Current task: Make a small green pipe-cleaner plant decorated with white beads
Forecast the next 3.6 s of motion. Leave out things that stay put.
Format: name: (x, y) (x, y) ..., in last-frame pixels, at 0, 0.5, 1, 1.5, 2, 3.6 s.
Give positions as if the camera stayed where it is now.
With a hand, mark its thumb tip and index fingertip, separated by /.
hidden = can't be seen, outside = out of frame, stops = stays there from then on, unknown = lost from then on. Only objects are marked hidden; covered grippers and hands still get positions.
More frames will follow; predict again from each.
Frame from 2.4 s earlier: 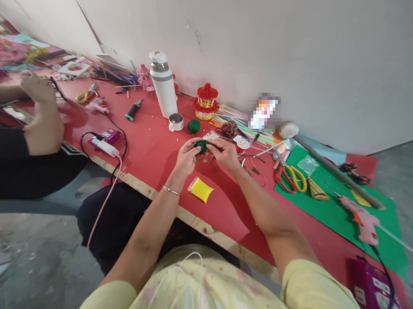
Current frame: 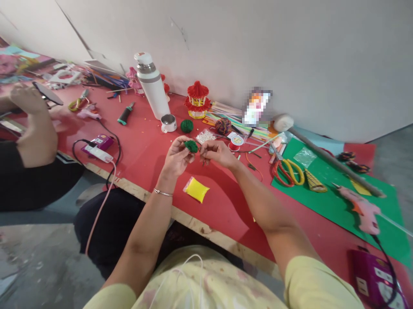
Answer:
small dark green yarn craft piece with trailing strand: (192, 147) (198, 156) (186, 148) (190, 153) (193, 155) (188, 159)
left hand: (191, 147)/(186, 141) (196, 159)/(193, 155) (187, 152)/(180, 146) (190, 157)/(185, 150) (193, 159)/(188, 152) (188, 159)/(190, 154)
right hand: (201, 155)/(201, 154) (205, 163)/(203, 164) (216, 169)/(218, 173) (216, 180)/(216, 181) (246, 155)/(245, 156) (210, 158)/(208, 153)

